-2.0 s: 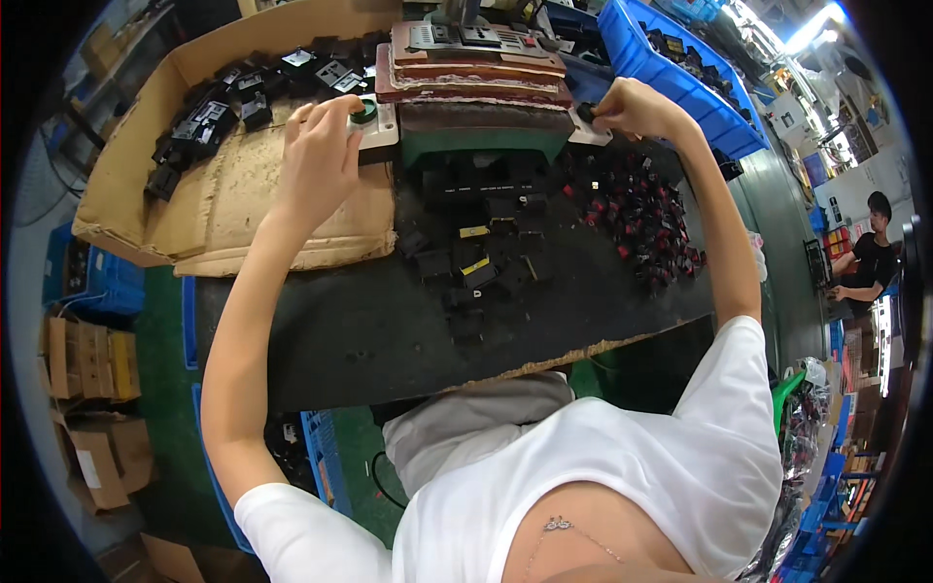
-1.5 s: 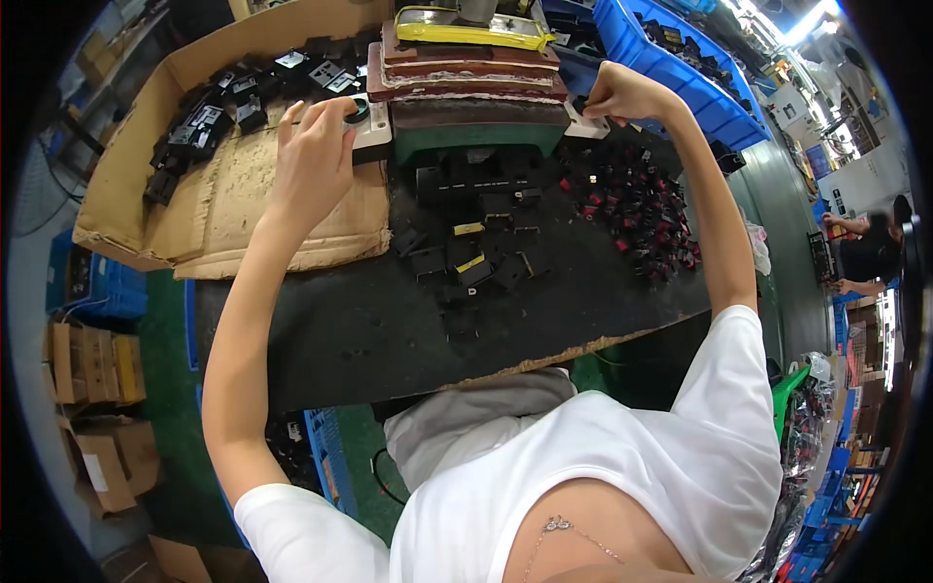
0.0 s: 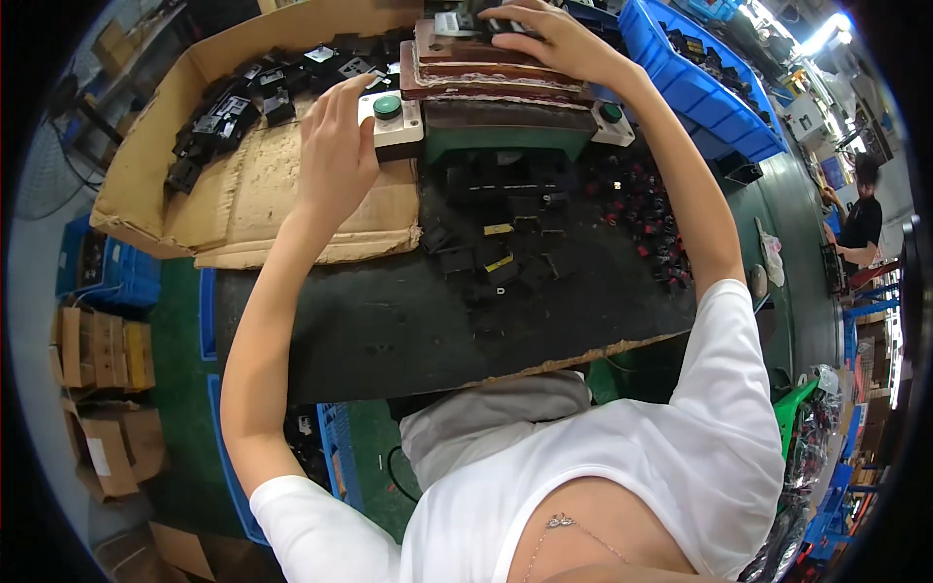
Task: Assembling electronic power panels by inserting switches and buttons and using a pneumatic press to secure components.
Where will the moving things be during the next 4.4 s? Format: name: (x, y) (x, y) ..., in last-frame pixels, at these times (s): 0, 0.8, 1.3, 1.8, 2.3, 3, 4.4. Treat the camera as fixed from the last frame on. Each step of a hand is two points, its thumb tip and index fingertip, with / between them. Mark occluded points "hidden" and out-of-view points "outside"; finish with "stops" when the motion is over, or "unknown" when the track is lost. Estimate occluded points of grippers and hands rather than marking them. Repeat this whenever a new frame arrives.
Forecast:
black power panel with socket and red switch: (488, 23) (512, 172) (515, 181) (514, 170) (509, 161) (506, 166) (484, 168)
left hand: (372, 118)/(372, 77) (465, 194)/(451, 179) (460, 199)/(451, 189) (447, 188)/(438, 181) (434, 174)/(426, 169) (398, 123)/(433, 140) (485, 204)/(492, 198)
right hand: (498, 40)/(486, 10) (547, 183)/(561, 164) (549, 190)/(566, 173) (566, 170)/(577, 130) (574, 164)/(579, 154) (576, 149)/(564, 155) (594, 152)/(572, 175)

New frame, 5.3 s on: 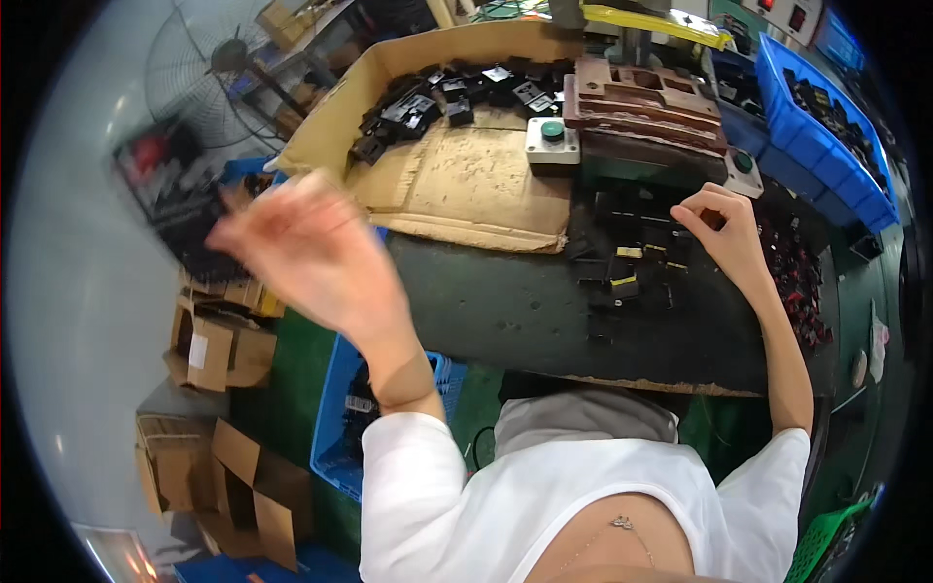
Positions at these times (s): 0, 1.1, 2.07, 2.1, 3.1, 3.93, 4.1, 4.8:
black square socket module: hidden (365, 136) (576, 40) (596, 49) (633, 68) (625, 70) stops
red rocker switch: hidden hidden hidden hidden hidden hidden (737, 242) (747, 195)
left hand: (228, 250)/(243, 212) (375, 145)/(355, 140) (568, 58)/(566, 29) (587, 58)/(584, 27) (640, 78)/(635, 55) (659, 255)/(669, 248) (670, 267)/(679, 257) (667, 305)/(680, 275)
right hand: (678, 208)/(685, 213) (668, 138)/(658, 119) (758, 173)/(753, 168) (761, 174)/(756, 169) (763, 177)/(762, 173) (734, 257)/(730, 240) (733, 251)/(728, 239) (758, 193)/(739, 179)

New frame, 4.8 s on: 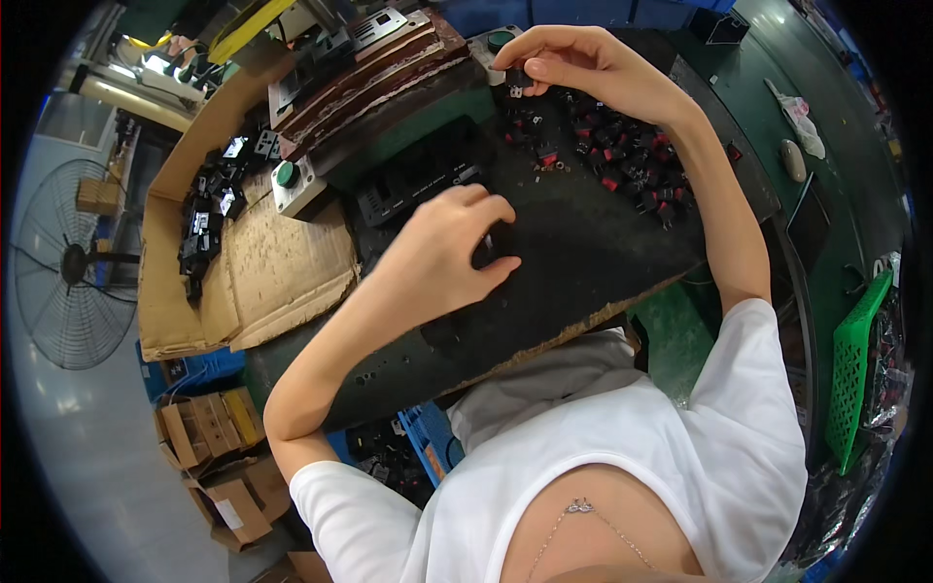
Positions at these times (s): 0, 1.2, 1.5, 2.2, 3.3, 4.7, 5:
small black USB module: (493, 245) (303, 68) stops
red rocker switch: (519, 79) (515, 87) (514, 86) (443, 44) (407, 3) hidden (408, 6)
left hand: (505, 258)/(498, 218) (302, 75)/(297, 65) (269, 108)/(264, 98) (311, 197)/(280, 174) (326, 192)/(287, 174) (305, 190)/(271, 170) (276, 193)/(233, 173)
right hand: (530, 68)/(500, 68) (525, 79)/(491, 59) (522, 83)/(491, 63) (442, 50)/(424, 39) (401, 6)/(396, 0) (507, 42)/(529, 46) (505, 33)/(529, 32)

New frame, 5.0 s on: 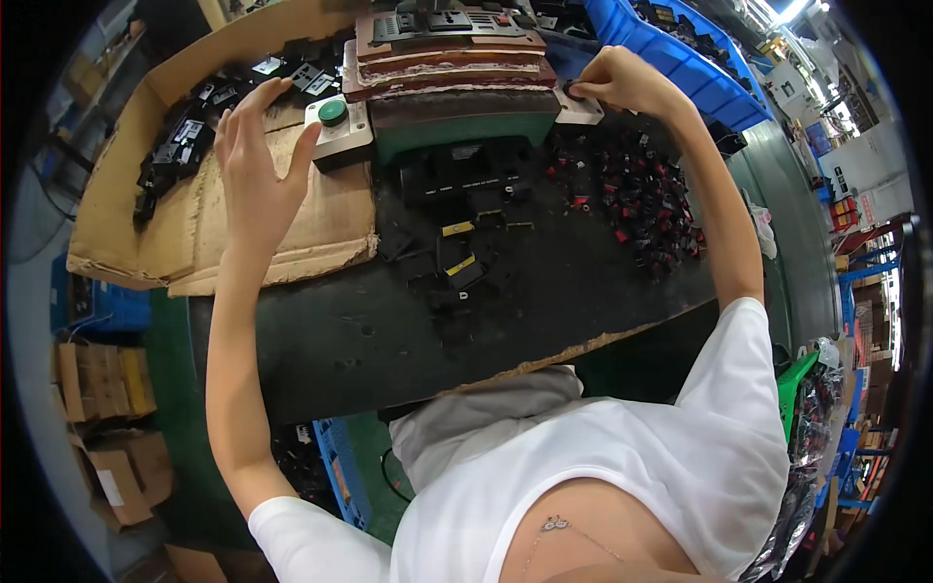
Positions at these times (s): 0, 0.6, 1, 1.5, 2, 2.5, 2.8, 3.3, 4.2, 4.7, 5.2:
black slotted faceplate: (449, 23) (437, 20) (438, 141) (464, 207) (445, 172) (442, 170) (430, 173) (458, 169) (416, 173) (410, 170) (160, 342)
black square socket module: (434, 22) (430, 86) (428, 137) (433, 149) (437, 162) (427, 157) (422, 168) (451, 159) (410, 162) (404, 163) (155, 354)
small black USB module: (408, 22) hidden hidden hidden hidden hidden hidden (393, 163) (363, 147) (351, 152) (146, 407)
red rocker switch: (503, 20) hidden hidden hidden (510, 162) (506, 157) (514, 163) (535, 155) (487, 194) (493, 183) (165, 272)
left hand: (317, 124)/(285, 78) (331, 130)/(305, 90) (403, 155)/(395, 155) (458, 225)/(426, 222) (383, 204)/(364, 193) (367, 184)/(346, 190) (372, 187)/(359, 178) (282, 140)/(397, 188) (419, 181)/(436, 210) (429, 193)/(451, 220) (174, 349)/(216, 326)
right hand: (571, 83)/(586, 90) (444, 30)/(445, 1) (468, 173)/(452, 98) (483, 219)/(496, 191) (524, 172)/(533, 126) (524, 169)/(533, 151) (526, 168)/(542, 167) (534, 133)/(548, 165) (505, 183)/(514, 200) (524, 157)/(514, 187) (505, 191)/(496, 168)

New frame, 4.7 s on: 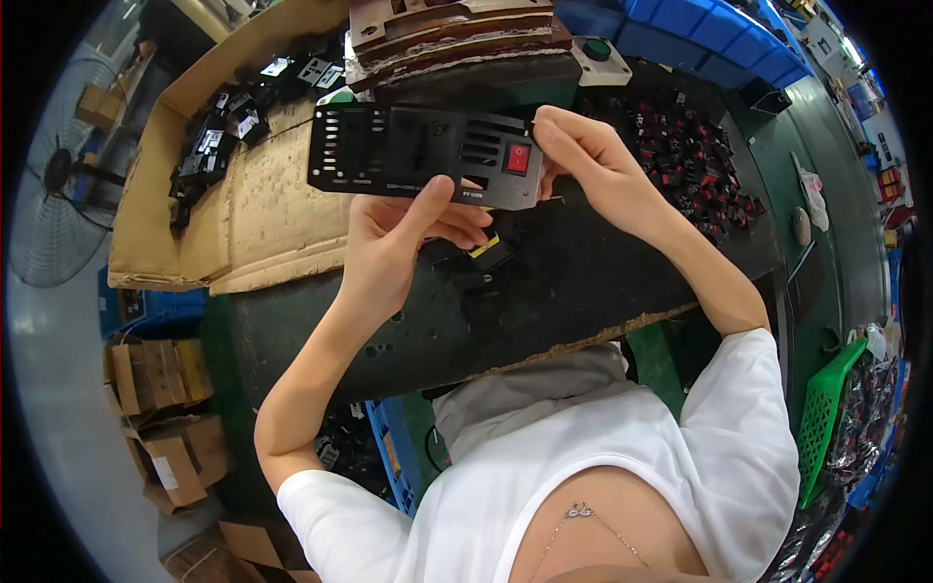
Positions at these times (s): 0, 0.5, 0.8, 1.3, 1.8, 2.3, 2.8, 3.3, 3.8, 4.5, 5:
black slotted faceplate: (424, 154) (197, 346) (203, 426) (224, 440) hidden hidden hidden hidden hidden hidden hidden
black square socket module: (423, 146) (192, 356) (199, 428) (221, 443) hidden hidden hidden hidden hidden hidden hidden
black square socket module: hidden hidden hidden hidden hidden hidden (188, 167) (149, 136) (263, 33) outside outside
small black USB module: (359, 146) (191, 399) (213, 462) (230, 466) hidden hidden hidden hidden hidden hidden hidden
red rocker switch: (518, 157) (196, 282) (183, 379) (206, 405) hidden hidden hidden hidden hidden hidden hidden
left hand: (439, 178)/(469, 202) (212, 347)/(250, 323) (205, 413)/(226, 394) (224, 426)/(239, 412) (228, 433)/(222, 423) (200, 182)/(182, 165) (194, 162)/(181, 156) (133, 136)/(146, 130) (253, 40)/(261, 28) (427, 0)/outside outside
right hand: (538, 130)/(534, 162) (532, 164)/(520, 142) (529, 155)/(520, 134) (534, 152)/(524, 137) (533, 129)/(523, 116) (502, 22)/(434, 4) (457, 4)/outside (640, 40)/(632, 33) (642, 107)/(641, 99) (624, 134)/(632, 121) (610, 122)/(600, 100)

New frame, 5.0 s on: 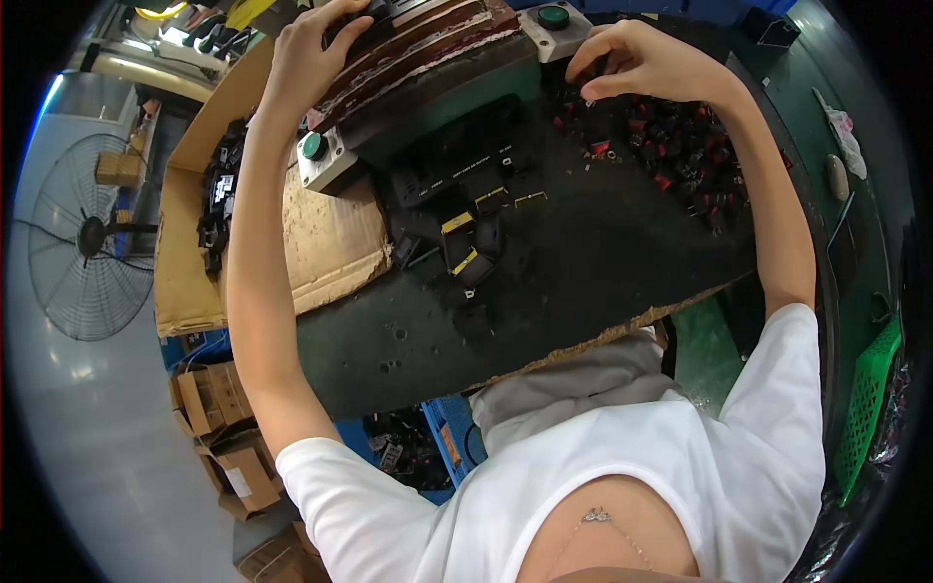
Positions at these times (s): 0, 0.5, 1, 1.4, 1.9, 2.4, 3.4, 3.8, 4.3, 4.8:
small black USB module: hidden hidden (447, 79) (305, 49) (323, 43) (334, 30) (335, 41) stops
red rocker switch: (586, 90) (566, 56) (552, 34) (551, 41) (550, 30) (547, 31) (497, 10) outside stops
left hand: (364, 18)/(358, 2) (508, 126)/(498, 108) (441, 100)/(444, 68) (294, 50)/(286, 48) (314, 38)/(299, 45) (334, 35)/(315, 44) (309, 159)/(295, 146) (325, 162)/(304, 144) (330, 160)/(308, 142) (318, 161)/(307, 147)
right hand: (587, 92)/(572, 70) (569, 67)/(557, 49) (563, 34)/(543, 20) (598, 57)/(532, 4) (569, 26)/outside (567, 26)/outside (508, 18)/outside outside outside (562, 22)/(582, 26)

